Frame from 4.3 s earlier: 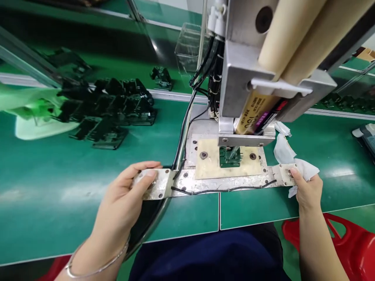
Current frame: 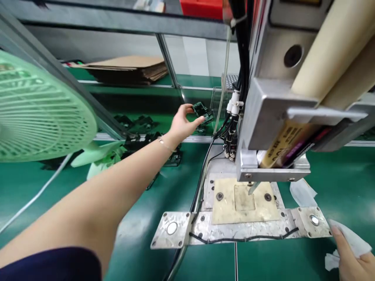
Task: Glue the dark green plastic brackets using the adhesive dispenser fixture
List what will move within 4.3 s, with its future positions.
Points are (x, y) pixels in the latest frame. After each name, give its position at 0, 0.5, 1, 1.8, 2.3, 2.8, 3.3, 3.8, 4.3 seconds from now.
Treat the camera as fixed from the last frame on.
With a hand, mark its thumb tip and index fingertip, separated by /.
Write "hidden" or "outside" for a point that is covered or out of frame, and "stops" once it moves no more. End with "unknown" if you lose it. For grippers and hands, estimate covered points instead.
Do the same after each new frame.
white wiping cloth: hidden hidden (342, 238) (343, 239) (330, 218) (329, 219) (330, 220) stops
dark green plastic bracket: (201, 128) hidden hidden (245, 193) stops

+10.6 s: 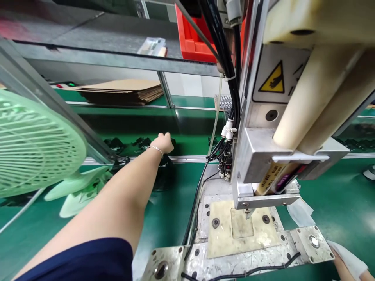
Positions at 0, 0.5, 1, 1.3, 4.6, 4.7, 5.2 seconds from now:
white wiping cloth: hidden (346, 258) (348, 263) (350, 262) (335, 239) stops
dark green plastic bracket: (178, 167) (191, 197) (238, 218) (238, 211) (243, 220) stops

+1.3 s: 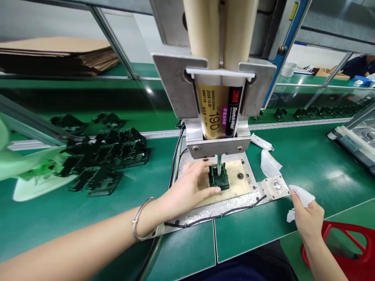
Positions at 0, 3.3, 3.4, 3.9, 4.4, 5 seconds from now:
white wiping cloth: (301, 198) (293, 185) stops
right hand: (291, 190)/(291, 188) (278, 179)/(281, 178) stops

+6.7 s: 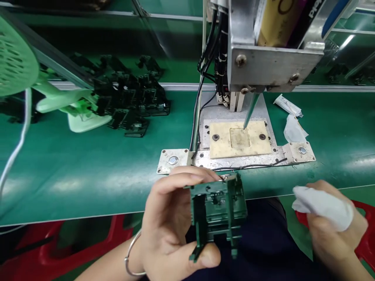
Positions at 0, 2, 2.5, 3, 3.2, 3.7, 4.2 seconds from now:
white wiping cloth: (323, 206) hidden (318, 166) (316, 164) (316, 164) (316, 164) (311, 155)
dark green plastic bracket: (218, 215) (197, 64) (197, 64) hidden hidden hidden hidden
dark green plastic bracket: (149, 67) (149, 67) (180, 102) (225, 156) (242, 148) (240, 131) (241, 131)
left hand: (221, 259)/(203, 183) (197, 59)/(188, 47) unknown

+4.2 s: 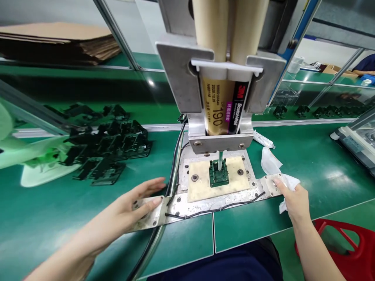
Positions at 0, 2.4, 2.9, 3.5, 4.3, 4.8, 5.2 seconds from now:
white wiping cloth: (289, 185) (281, 177) (282, 178) (292, 184) (293, 183) (292, 184) (298, 207)
dark green plastic bracket: (219, 173) (219, 173) (219, 173) (219, 173) (219, 173) (219, 173) (215, 222)
right hand: (274, 177)/(277, 177) (268, 172)/(269, 172) (269, 173)/(269, 172) (277, 177)/(281, 176) (278, 177)/(282, 177) (276, 179)/(281, 178) (276, 205)/(281, 194)

